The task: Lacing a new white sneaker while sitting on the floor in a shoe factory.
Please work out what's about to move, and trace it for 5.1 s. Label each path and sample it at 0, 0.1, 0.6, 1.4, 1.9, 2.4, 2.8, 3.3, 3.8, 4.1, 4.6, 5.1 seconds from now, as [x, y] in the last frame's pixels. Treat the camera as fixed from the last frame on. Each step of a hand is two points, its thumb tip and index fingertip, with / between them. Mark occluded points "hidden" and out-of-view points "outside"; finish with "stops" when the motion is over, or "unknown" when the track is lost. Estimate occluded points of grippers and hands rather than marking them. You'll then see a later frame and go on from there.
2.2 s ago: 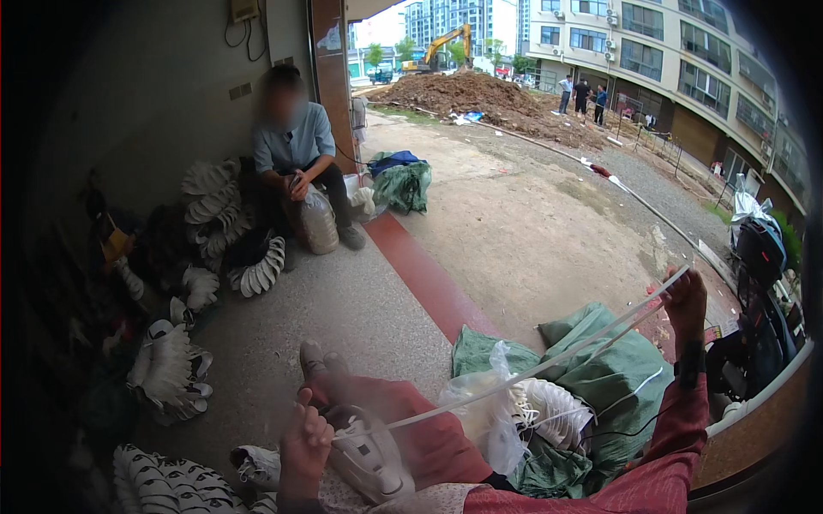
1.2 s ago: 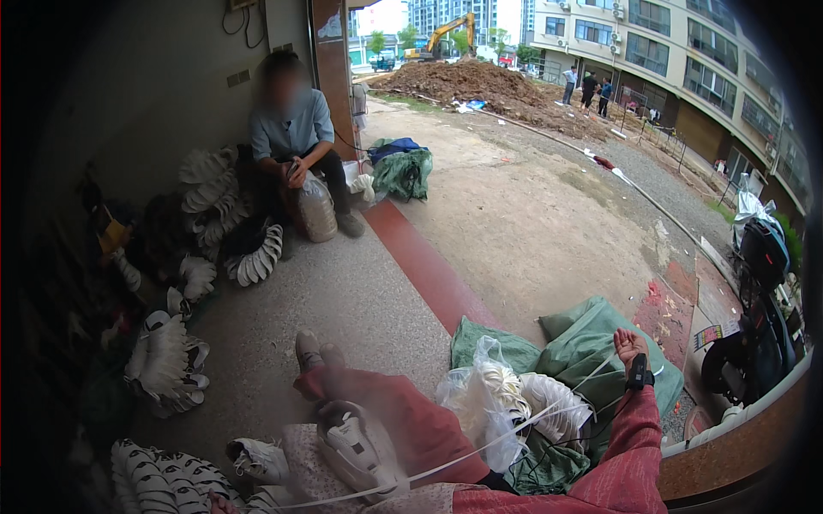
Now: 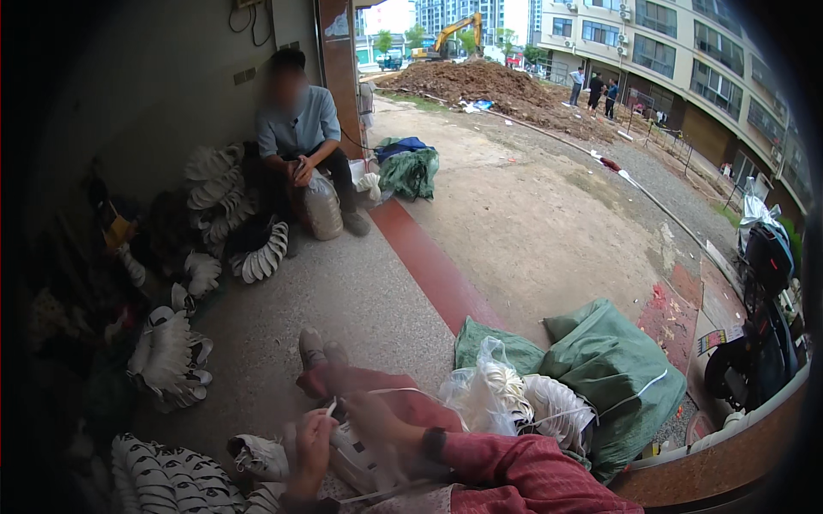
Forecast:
white shoelace: [337, 405] [334, 408] [342, 408] [352, 457] [373, 456] [367, 457] [359, 460] [348, 465] [351, 469] [349, 471] [347, 473] [321, 473]
left hand: [318, 423]/[324, 429] [331, 422]/[335, 426] [331, 422]/[338, 424] [361, 469]/[355, 461] [366, 471]/[362, 460] [361, 473]/[357, 466] [360, 471]/[355, 464] [353, 473]/[347, 468] [358, 475]/[352, 470] [357, 473]/[351, 467] [354, 475]/[347, 472] [222, 483]/[222, 481]
right hand: [344, 404]/[341, 400] [337, 411]/[335, 405] [350, 406]/[348, 405] [389, 463]/[384, 460] [388, 462]/[383, 457] [393, 475]/[375, 462] [381, 481]/[375, 464] [372, 480]/[364, 461] [384, 470]/[367, 464] [378, 480]/[371, 458] [378, 470]/[368, 461] [400, 472]/[392, 450]

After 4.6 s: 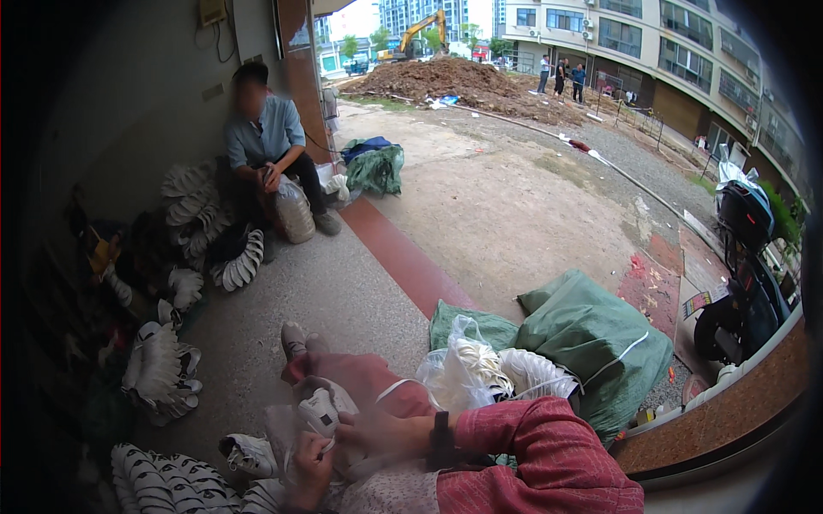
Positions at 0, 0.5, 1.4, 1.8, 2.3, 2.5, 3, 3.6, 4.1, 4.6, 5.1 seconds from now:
white shoelace: [328, 446] [306, 451] [364, 424] [335, 441] [342, 439] [352, 434] [377, 423] [355, 435] stops
left hand: [336, 450]/[329, 446] [214, 469]/[215, 468] [216, 496]/[214, 502] outside outside outside [253, 464]/[259, 456] [346, 430]/[345, 425] stops
right hand: [357, 441]/[346, 432] [380, 443]/[371, 421] [482, 345]/[474, 348] [468, 348]/[459, 351] [574, 289]/[561, 286] [566, 319]/[554, 315] [552, 324]/[548, 324] [369, 431]/[368, 429] [367, 427]/[364, 423] [364, 427]/[355, 414] [362, 431]/[354, 419]

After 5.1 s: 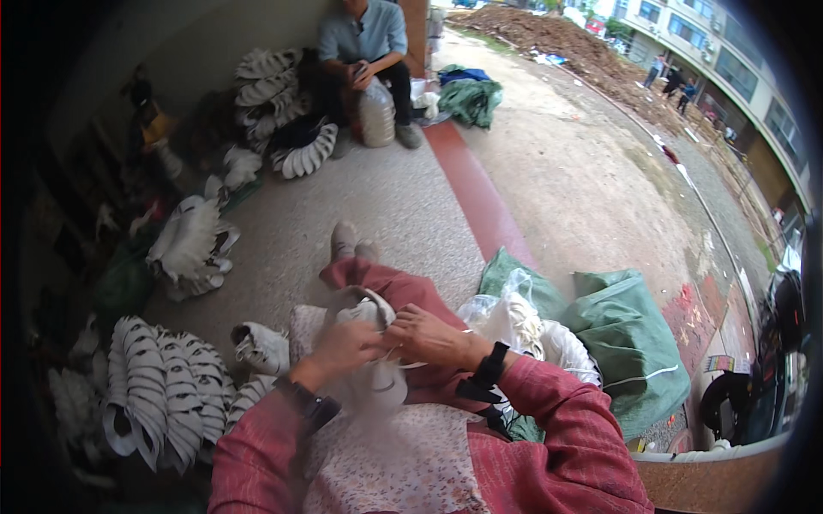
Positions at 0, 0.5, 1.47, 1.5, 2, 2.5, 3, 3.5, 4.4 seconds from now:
white shoelace: [392, 357] [382, 324] [328, 350] [325, 356] [350, 360] [354, 364] [405, 347] [393, 349] [364, 369]
left hand: [381, 355]/[381, 347] [387, 345]/[383, 337] [219, 337]/[220, 326] [224, 344]/[225, 330] [320, 355]/[330, 349] [323, 344]/[327, 344] [359, 362]/[354, 369] [360, 362]/[354, 359] [363, 362]/[351, 355]
right hand: [396, 356]/[392, 341] [397, 353]/[395, 341] [382, 358]/[375, 344] [383, 358]/[375, 344] [394, 360]/[386, 350] [390, 367]/[384, 363] [530, 291]/[521, 294] [432, 334]/[423, 326] [370, 354]/[367, 352]

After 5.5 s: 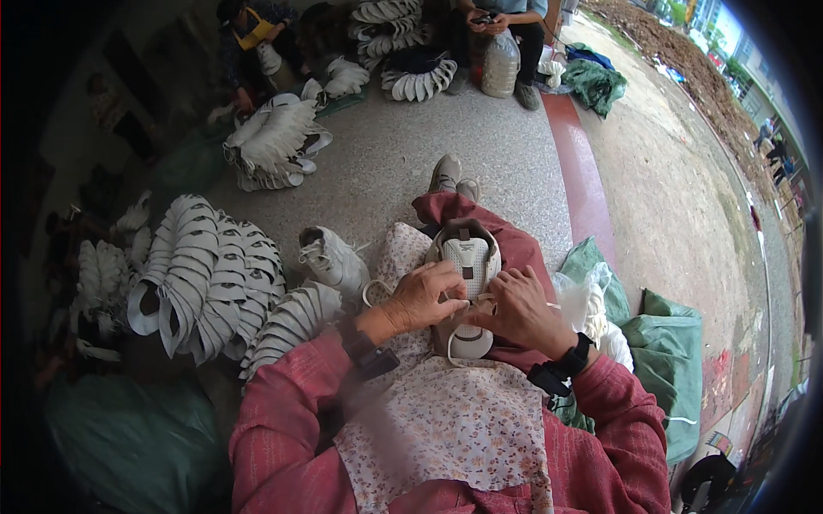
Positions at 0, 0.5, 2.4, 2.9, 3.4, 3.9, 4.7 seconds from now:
white shoelace: [463, 308] [453, 284] [460, 300] [474, 304] [580, 242] [620, 237] [557, 328]
left hand: [460, 303]/[458, 293] [435, 220]/[431, 216] [451, 271]/[454, 273] [463, 368]/[483, 343] [469, 369]/[490, 341] [461, 332]/[472, 305] [477, 256]/[472, 237]
right hand: [469, 324]/[492, 300] [467, 326]/[493, 294] [463, 267]/[457, 265] [515, 180]/[504, 190] unknown

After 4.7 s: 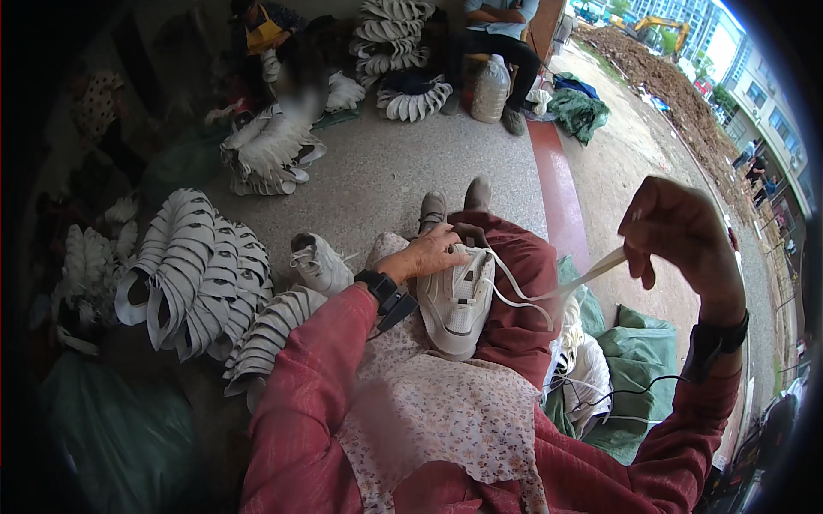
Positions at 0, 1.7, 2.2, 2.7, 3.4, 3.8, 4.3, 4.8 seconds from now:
white shoelace: [547, 297] hidden hidden [481, 298] [474, 306] [473, 304] [479, 293] [482, 295]
left hand: [466, 262]/[461, 246] [459, 253]/[441, 242] [477, 290]/[475, 264] [333, 223]/[344, 227] [467, 294]/[469, 286] [470, 297]/[470, 292] [476, 290]/[481, 285] [475, 289]/[478, 283]

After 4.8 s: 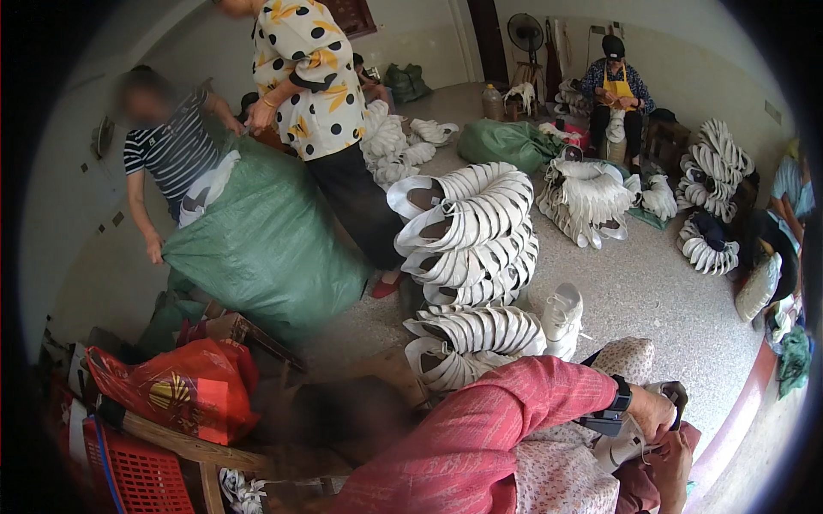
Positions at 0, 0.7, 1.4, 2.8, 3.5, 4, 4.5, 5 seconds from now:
white shoelace: [646, 448] [640, 453] [642, 457] [638, 436] [644, 433] [643, 423] [635, 416] [637, 431]
left hand: [646, 441]/[651, 439] [643, 444]/[652, 443] [647, 451]/[653, 445] [628, 426]/[621, 414] [632, 427]/[632, 410] [660, 388]/[664, 379] [618, 419]/[612, 428] [648, 424]/[655, 414]
right hand: [651, 461]/[665, 447] [647, 453]/[666, 447] [649, 460]/[664, 452] [639, 460]/[636, 463] [651, 453]/[650, 455] [649, 458]/[655, 458] [653, 446]/[655, 438] [636, 457]/[640, 451]

